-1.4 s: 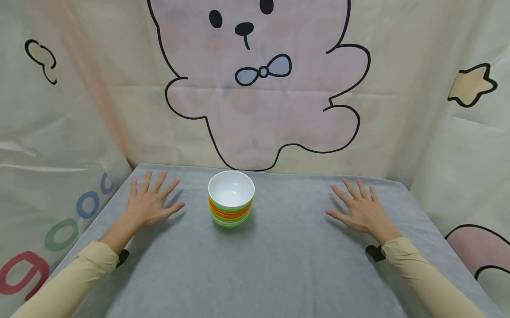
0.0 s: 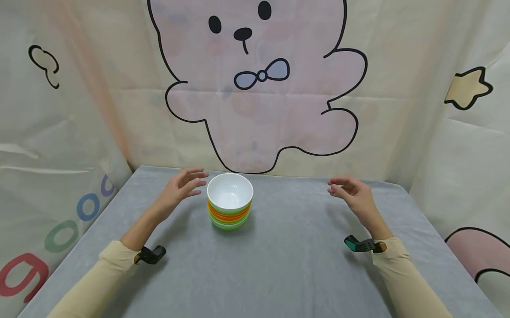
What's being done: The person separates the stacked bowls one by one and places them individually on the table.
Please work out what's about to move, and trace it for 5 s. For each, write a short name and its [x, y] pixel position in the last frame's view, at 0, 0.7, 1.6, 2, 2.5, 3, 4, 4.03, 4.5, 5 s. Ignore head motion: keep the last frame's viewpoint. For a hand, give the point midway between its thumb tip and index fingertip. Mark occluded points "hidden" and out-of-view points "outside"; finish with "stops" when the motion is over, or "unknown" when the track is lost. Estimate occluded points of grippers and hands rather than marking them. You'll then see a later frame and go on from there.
left hand: [203, 175] [215, 186] [227, 193] [227, 193] unknown
right hand: [336, 185] [318, 188] [289, 185] [278, 185] [267, 187] [256, 189] [237, 189] stops

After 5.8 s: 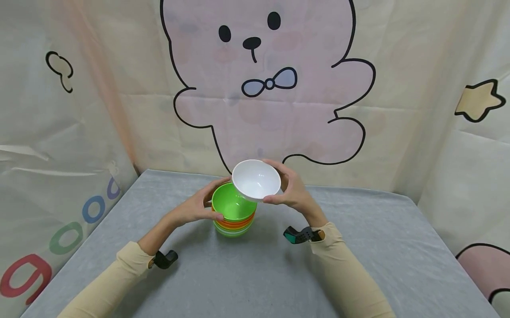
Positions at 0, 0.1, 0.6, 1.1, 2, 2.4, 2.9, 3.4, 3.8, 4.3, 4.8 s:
white bowl: [256, 180] [263, 179] [292, 181] [304, 192] [299, 198] [287, 196] [279, 192] [275, 190] stops
right hand: [266, 180] [273, 178] [300, 182] [312, 193] [309, 198] [296, 197] [288, 192] [282, 190] [279, 189] [282, 190] [290, 190]

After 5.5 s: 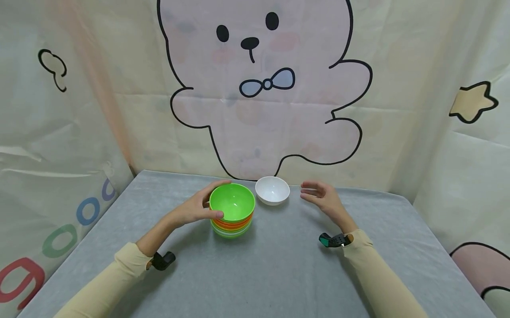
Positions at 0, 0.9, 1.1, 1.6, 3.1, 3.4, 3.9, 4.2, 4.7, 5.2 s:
right hand: [306, 191] [312, 199] [310, 201] [301, 200] [262, 197] [256, 199] [246, 201] [243, 201] [238, 202] [237, 202]

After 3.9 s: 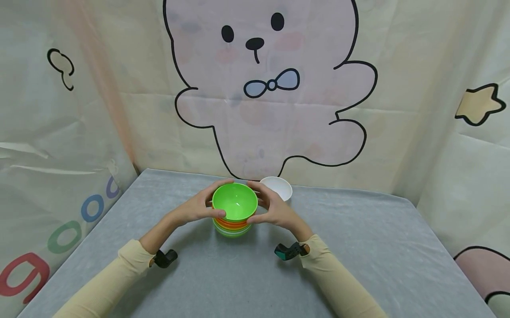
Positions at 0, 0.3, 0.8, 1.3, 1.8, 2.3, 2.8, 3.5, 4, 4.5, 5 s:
green bowl: [235, 202] [235, 203] [235, 203] [235, 203] [236, 201] [243, 193] [269, 188] [286, 195] [310, 198] [325, 201] [330, 202]
right hand: [249, 201] [246, 201] [241, 202] [241, 202] [242, 200] [249, 194] [274, 188] [293, 196] [317, 199] [332, 201] [337, 202]

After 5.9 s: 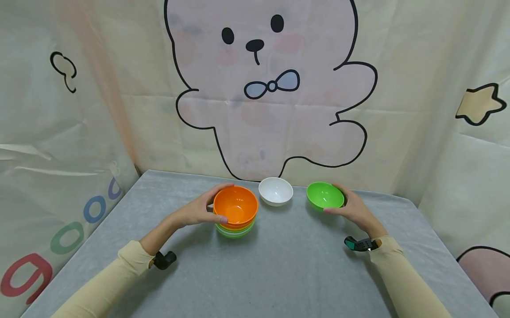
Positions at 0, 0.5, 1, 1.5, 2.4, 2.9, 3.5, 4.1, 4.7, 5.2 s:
right hand: [333, 197] [324, 194] [324, 195] [340, 193] [335, 189] [323, 190] [307, 193] [290, 196] [276, 199] [261, 202]

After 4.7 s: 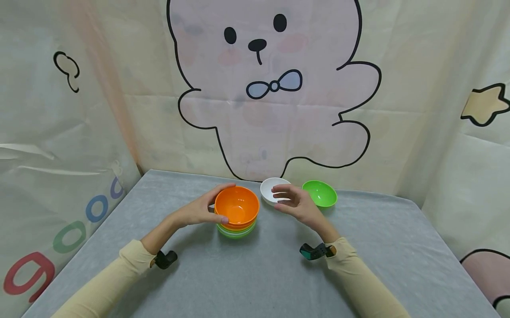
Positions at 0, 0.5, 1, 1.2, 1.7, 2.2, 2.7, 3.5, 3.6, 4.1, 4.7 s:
orange bowl: [237, 206] [237, 206] [237, 206] [237, 206] [237, 206] [237, 206] [237, 206] [261, 190] [266, 188] [290, 192] [308, 200]
right hand: [277, 199] [263, 203] [253, 203] [249, 204] [243, 205] [243, 205] [243, 205] [266, 191] [271, 189] [295, 192] [314, 200]

